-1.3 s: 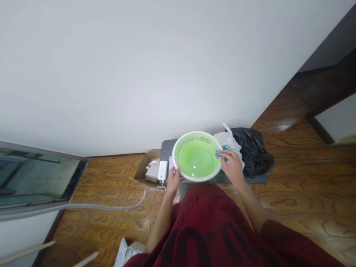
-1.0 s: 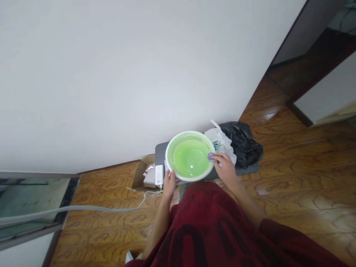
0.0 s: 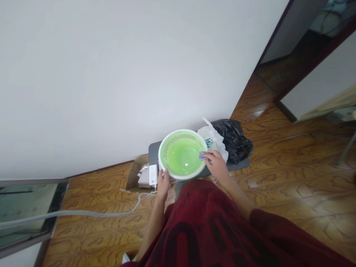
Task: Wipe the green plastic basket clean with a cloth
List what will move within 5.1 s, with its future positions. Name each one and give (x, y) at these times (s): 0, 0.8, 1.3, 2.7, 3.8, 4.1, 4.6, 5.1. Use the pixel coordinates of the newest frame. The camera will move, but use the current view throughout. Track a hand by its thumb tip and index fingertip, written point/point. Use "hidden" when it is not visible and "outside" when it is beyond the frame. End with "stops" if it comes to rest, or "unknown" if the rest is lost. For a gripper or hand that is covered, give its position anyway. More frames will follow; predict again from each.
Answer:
small purple-gray cloth: (202, 156) (203, 152) (203, 156) (204, 144) (203, 148) (201, 163) (202, 150) (201, 158)
left hand: (167, 168)/(167, 167) (167, 167)/(167, 168) (168, 167)/(169, 170) (171, 166)/(172, 171) stops
right hand: (208, 158)/(201, 157) (208, 156)/(202, 154) (208, 160)/(202, 157) (208, 147)/(202, 145) (208, 152)/(202, 150) (207, 166)/(201, 164) (207, 153)/(201, 151) (207, 162)/(201, 160)

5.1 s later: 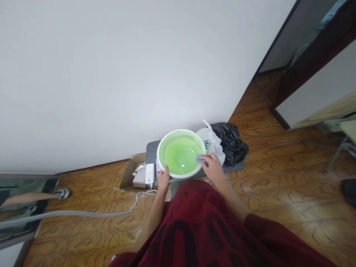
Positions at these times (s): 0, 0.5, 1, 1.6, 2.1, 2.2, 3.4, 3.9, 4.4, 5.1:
small purple-gray cloth: (199, 158) (201, 154) (202, 150) (199, 159) (201, 154) (200, 158) (199, 164) (200, 152) (197, 164) (196, 169)
right hand: (204, 162)/(199, 160) (206, 158)/(200, 155) (207, 154)/(201, 151) (205, 163)/(199, 159) (204, 157)/(200, 155) (204, 161)/(200, 159) (205, 166)/(197, 165) (207, 154)/(200, 153) (202, 169)/(196, 167) (201, 173)/(195, 169)

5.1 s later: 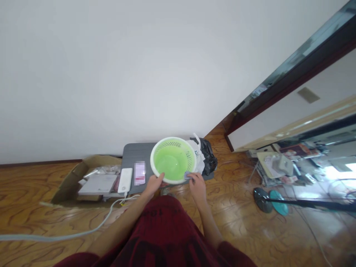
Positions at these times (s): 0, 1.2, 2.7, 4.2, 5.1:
small purple-gray cloth: (187, 175) (194, 156) (162, 140) (191, 151) (191, 152)
right hand: (192, 179)/(186, 176) (198, 159)/(193, 158) (165, 140)/(161, 142) (196, 153)/(191, 152) (196, 154)/(191, 153)

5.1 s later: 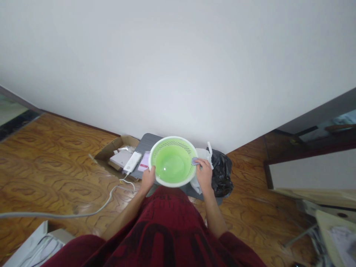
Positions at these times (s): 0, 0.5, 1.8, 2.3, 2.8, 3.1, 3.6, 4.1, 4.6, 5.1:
small purple-gray cloth: (195, 161) (191, 174) (194, 170) (196, 167) (189, 177) (197, 167) (189, 176) (189, 175) (196, 167) (195, 170)
right hand: (200, 165)/(194, 162) (197, 178)/(191, 174) (198, 174)/(193, 171) (200, 171)/(194, 168) (194, 181)/(189, 177) (200, 173)/(196, 168) (193, 180)/(189, 176) (194, 179)/(190, 174) (199, 173)/(195, 169) (198, 174)/(194, 171)

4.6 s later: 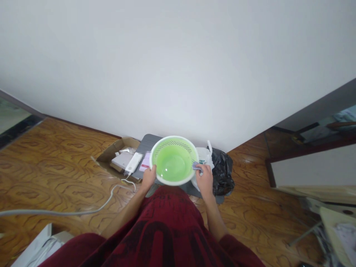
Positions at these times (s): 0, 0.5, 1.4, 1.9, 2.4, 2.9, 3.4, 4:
small purple-gray cloth: (196, 165) (195, 168) (196, 165) (194, 167) (190, 176) (192, 172) stops
right hand: (199, 171)/(195, 167) (198, 172)/(195, 169) (198, 170)/(195, 167) (197, 171)/(194, 168) (193, 180)/(189, 176) (195, 175)/(191, 173) (199, 174)/(195, 171) (198, 174)/(194, 171)

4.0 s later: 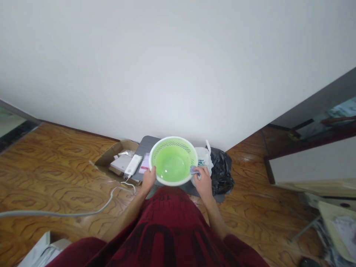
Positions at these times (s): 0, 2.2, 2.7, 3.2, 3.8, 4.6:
small purple-gray cloth: (194, 170) (161, 167) (164, 161) (166, 156) (174, 150) (182, 152)
left hand: (154, 167)/(157, 174) (160, 169)/(157, 169) (161, 148)/(164, 142) stops
right hand: (197, 174)/(193, 171) (161, 171)/(161, 168) (162, 155)/(164, 155) (163, 156)/(164, 156) (173, 150)/(173, 148) (176, 150)/(176, 148)

